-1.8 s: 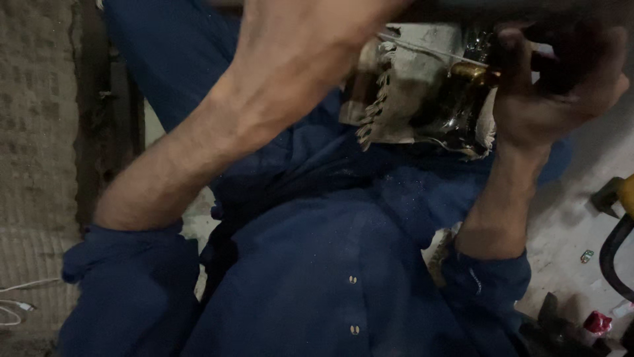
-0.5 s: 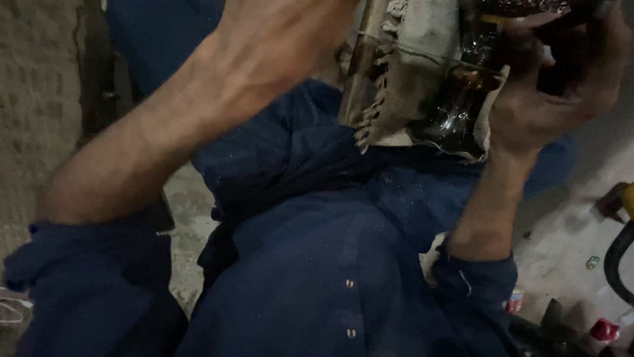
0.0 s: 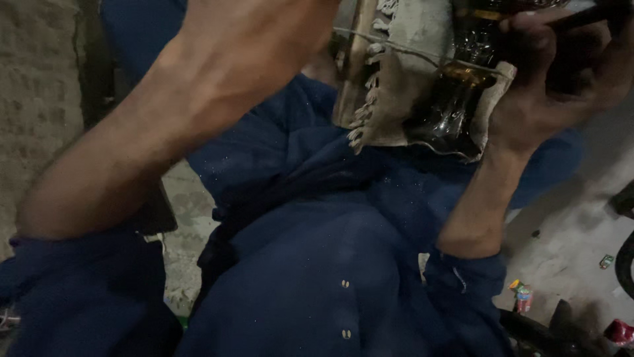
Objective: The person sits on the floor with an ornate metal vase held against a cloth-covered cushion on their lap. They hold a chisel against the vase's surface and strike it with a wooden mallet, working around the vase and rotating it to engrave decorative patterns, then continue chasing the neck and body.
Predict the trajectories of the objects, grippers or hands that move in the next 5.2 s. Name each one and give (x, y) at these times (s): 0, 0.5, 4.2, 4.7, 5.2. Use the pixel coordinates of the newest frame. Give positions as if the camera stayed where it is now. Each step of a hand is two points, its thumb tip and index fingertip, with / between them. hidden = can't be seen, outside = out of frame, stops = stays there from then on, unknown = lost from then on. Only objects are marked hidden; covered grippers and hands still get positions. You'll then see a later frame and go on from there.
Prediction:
dark metal chisel: (570, 22) (561, 25) (590, 30) (605, 21) (600, 24)
left hand: outside/(329, 16) (385, 3)/outside unknown
right hand: (534, 21)/outside (531, 30)/(592, 2) (555, 29)/outside (568, 22)/outside (581, 22)/outside

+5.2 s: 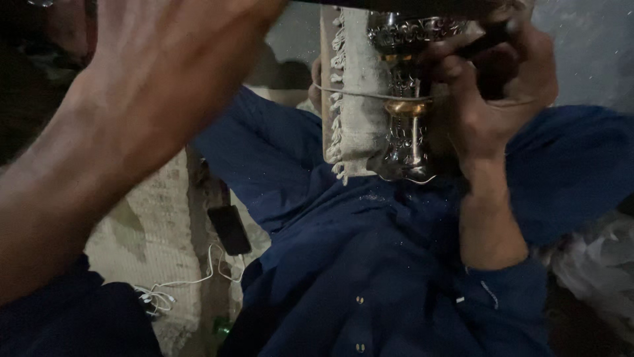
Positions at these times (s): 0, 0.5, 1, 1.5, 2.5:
ornate engraved metal vase: (406, 71) (406, 71) (392, 73) (359, 99) (359, 99)
wooden mallet stick: hidden (278, 75) (253, 92) (264, 82) (316, 78)
dark metal chisel: (477, 45) (575, 62) (540, 83) (399, 71) hidden
right hand: (467, 44)/(507, 18) (545, 72)/(601, 44) (514, 88)/(544, 73) (386, 78)/(406, 48) (368, 72)/(369, 61)

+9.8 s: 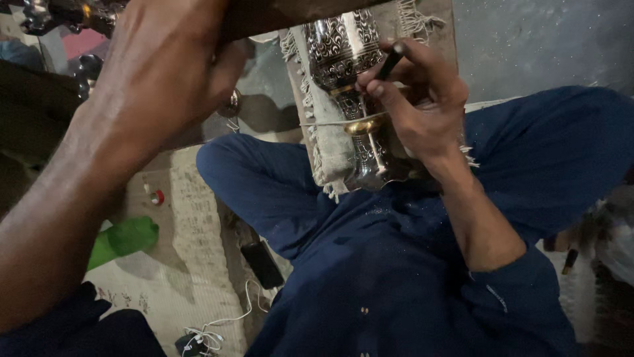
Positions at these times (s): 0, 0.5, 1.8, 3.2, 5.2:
ornate engraved metal vase: (353, 93) (353, 93) (265, 107) stops
wooden mallet stick: (287, 13) (199, 10) (109, 193) (67, 158) (116, 145)
dark metal chisel: (386, 66) (339, 69) (202, 165) (128, 160) (168, 132)
left hand: (222, 43)/outside (189, 40)/(212, 7) (193, 245)/(180, 247) (70, 169)/(31, 165) (126, 183)/(78, 144)
right hand: (374, 82)/(387, 47) (328, 82)/(338, 52) (191, 157)/(194, 140) (143, 161)/(106, 153) (172, 141)/(156, 111)

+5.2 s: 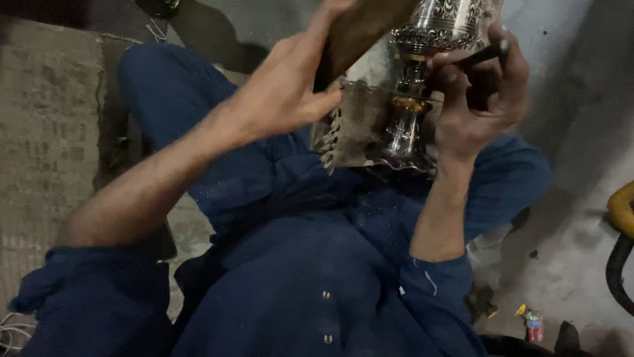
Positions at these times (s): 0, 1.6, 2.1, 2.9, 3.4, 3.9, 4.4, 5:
ornate engraved metal vase: (418, 63) (418, 63) (418, 63) (418, 63) (423, 66) (426, 67) (405, 89) (405, 89)
wooden mallet stick: (365, 30) hidden (486, 24) (335, 4) (277, 58) (277, 58) (315, 45) (394, 57)
dark metal chisel: (474, 59) (486, 61) (501, 59) (564, 70) (540, 68) (486, 64) (442, 63) hidden
right hand: (452, 67)/(501, 34) (463, 68)/(509, 40) (480, 61)/(522, 36) (549, 77)/(576, 63) (534, 75)/(552, 62) (468, 72)/(496, 55) (425, 66)/(456, 45) (429, 71)/(469, 53)

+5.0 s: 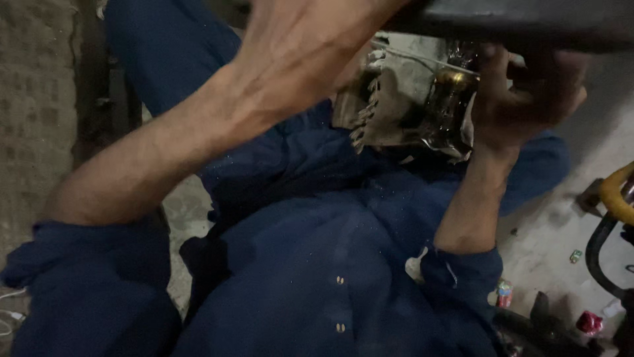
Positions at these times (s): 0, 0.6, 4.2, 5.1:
wooden mallet stick: (485, 22) (488, 19) (590, 7) hidden
dark metal chisel: hidden hidden (589, 36) (577, 40)
left hand: (367, 6)/outside (368, 19)/outside outside outside
right hand: (494, 44)/(556, 26) (498, 31)/(525, 24) (557, 46)/outside (547, 45)/(617, 21)

